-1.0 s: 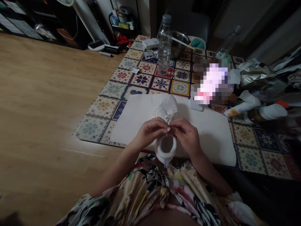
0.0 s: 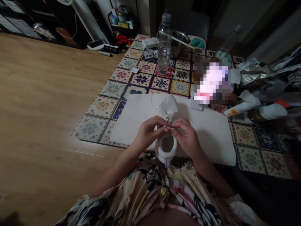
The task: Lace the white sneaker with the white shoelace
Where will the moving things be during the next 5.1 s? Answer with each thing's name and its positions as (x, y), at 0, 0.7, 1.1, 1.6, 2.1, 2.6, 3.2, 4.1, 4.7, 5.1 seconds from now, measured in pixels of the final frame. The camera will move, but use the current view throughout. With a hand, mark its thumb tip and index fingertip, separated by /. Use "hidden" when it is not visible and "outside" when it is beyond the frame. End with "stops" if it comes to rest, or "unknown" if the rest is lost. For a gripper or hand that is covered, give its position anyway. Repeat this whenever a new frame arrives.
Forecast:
white shoelace: (169, 127) (169, 126) (167, 129) (167, 130) (169, 135) (167, 135) (171, 125) (175, 137) (169, 133) (169, 134)
left hand: (170, 129)/(169, 129) (171, 126)/(166, 131) (167, 119)/(163, 124) (162, 123)/(161, 124) (166, 138)/(167, 132) (171, 137)/(167, 137) (143, 122)/(142, 130) (176, 146)/(174, 148) (170, 136)/(165, 137) (162, 128)/(157, 129)
right hand: (171, 129)/(170, 131) (169, 132)/(168, 132) (172, 142)/(172, 145) (175, 131)/(174, 128) (182, 172)/(175, 176) (173, 135)/(168, 136) (204, 134)/(199, 137) (177, 141)/(175, 150) (170, 139)/(169, 137) (177, 140)/(174, 141)

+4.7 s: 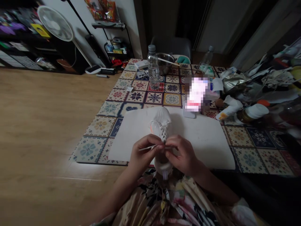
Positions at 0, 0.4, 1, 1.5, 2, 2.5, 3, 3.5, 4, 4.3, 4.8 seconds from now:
white shoelace: (164, 143) (164, 144) (164, 141) (165, 141) (163, 142) (164, 138) (165, 137) (165, 139) (164, 138) (164, 140) (164, 141)
left hand: (164, 146)/(161, 148) (157, 139)/(153, 141) (131, 128)/(127, 133) (155, 145)/(155, 148) (153, 142)/(154, 144) (165, 142)/(164, 134) (166, 142)/(164, 142) (165, 140)/(166, 139) (166, 140)/(163, 143) (162, 134)/(158, 139) (159, 133)/(158, 136)
right hand: (166, 149)/(164, 147) (171, 149)/(168, 151) (201, 139)/(201, 145) (175, 146)/(175, 149) (180, 142)/(178, 145) (165, 139)/(166, 140) (169, 134)/(170, 135) (166, 140)/(166, 142) (166, 143)/(164, 144) (168, 151)/(169, 154) (169, 151)/(168, 149)

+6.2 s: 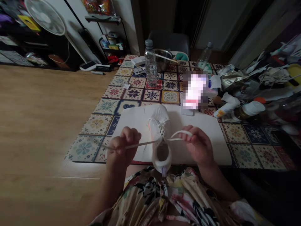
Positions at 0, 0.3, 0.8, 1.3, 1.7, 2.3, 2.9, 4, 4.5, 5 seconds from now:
white shoelace: (162, 139) (163, 140) (165, 150) (162, 145) (162, 142) (162, 140) (162, 140) (162, 137) (163, 136) (163, 135)
left hand: (123, 149)/(128, 153) (154, 154)/(158, 148) (166, 154)/(164, 157) (163, 150)/(163, 153) (162, 145)/(159, 145) (133, 123)/(131, 128) (151, 138)/(152, 141) (163, 142)/(163, 144) (165, 139)/(162, 138) (163, 139)/(164, 137)
right hand: (193, 137)/(188, 142) (189, 137)/(186, 141) (166, 157)/(164, 156) (168, 151)/(163, 151) (164, 151)/(159, 153) (205, 132)/(202, 137) (182, 145)/(181, 151) (164, 137)/(162, 136) (165, 137)/(165, 138) (165, 139)/(163, 139)

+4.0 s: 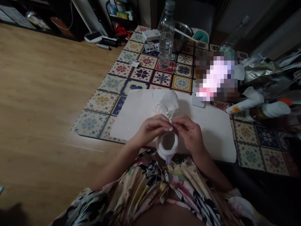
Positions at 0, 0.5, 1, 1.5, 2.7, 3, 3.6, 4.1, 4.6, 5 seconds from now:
white shoelace: (171, 126) (171, 124) (171, 123) (170, 125) (171, 130) (169, 134) (168, 130) (170, 127) (172, 130) (171, 139)
left hand: (171, 130)/(171, 132) (174, 128)/(170, 126) (171, 127)/(172, 125) (172, 126)/(171, 124) (169, 136)/(168, 128) (168, 134)/(169, 129) (169, 134)/(170, 137) (128, 120)/(134, 127) (126, 152)/(124, 154) (177, 145)/(177, 137)
right hand: (172, 125)/(171, 124) (174, 125)/(173, 126) (173, 127)/(171, 127) (170, 130)/(169, 128) (177, 133)/(175, 137) (188, 148)/(184, 155) (170, 135)/(167, 132) (213, 123)/(206, 130) (236, 126)/(228, 130) (176, 147)/(171, 148)

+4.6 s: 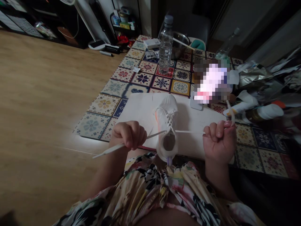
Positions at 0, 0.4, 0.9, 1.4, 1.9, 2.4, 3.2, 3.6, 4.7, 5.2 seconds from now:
white shoelace: (170, 129) (170, 139) (177, 140) (176, 138) (176, 126) (169, 129) stops
left hand: (128, 148)/(125, 151) (175, 144)/(175, 137) (178, 151)/(176, 152) (175, 140)/(173, 141) (149, 109)/(143, 113) (147, 115)/(145, 119) (161, 132)/(161, 135) (170, 132)/(168, 131) (170, 131)/(171, 126) (170, 127)/(167, 129)
right hand: (229, 125)/(223, 129) (174, 146)/(170, 147) (180, 142)/(182, 146) (177, 144)/(175, 142) (212, 128)/(206, 132) (203, 130)/(198, 139) (185, 132)/(182, 133) (172, 128)/(170, 127) (172, 130)/(170, 126) (171, 131)/(171, 130)

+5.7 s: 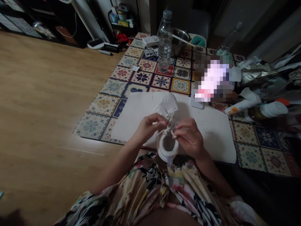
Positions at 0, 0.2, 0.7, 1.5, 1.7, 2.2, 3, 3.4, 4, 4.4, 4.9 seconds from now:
left hand: (167, 122)/(163, 127) (164, 117)/(163, 122) (160, 121)/(160, 119) (169, 134)/(169, 135) (168, 136)/(166, 137) (123, 113)/(127, 123) (169, 130)/(164, 119) (171, 132)/(170, 125) (167, 130)/(167, 131) (164, 128)/(162, 130) (162, 119)/(157, 123)
right hand: (174, 134)/(172, 137) (176, 141)/(174, 144) (180, 130)/(179, 126) (174, 134)/(171, 131) (172, 132)/(170, 132) (215, 116)/(207, 124) (169, 131)/(163, 129) (171, 130)/(166, 132) (172, 126)/(172, 126) (171, 129)/(166, 128) (171, 128)/(169, 129)

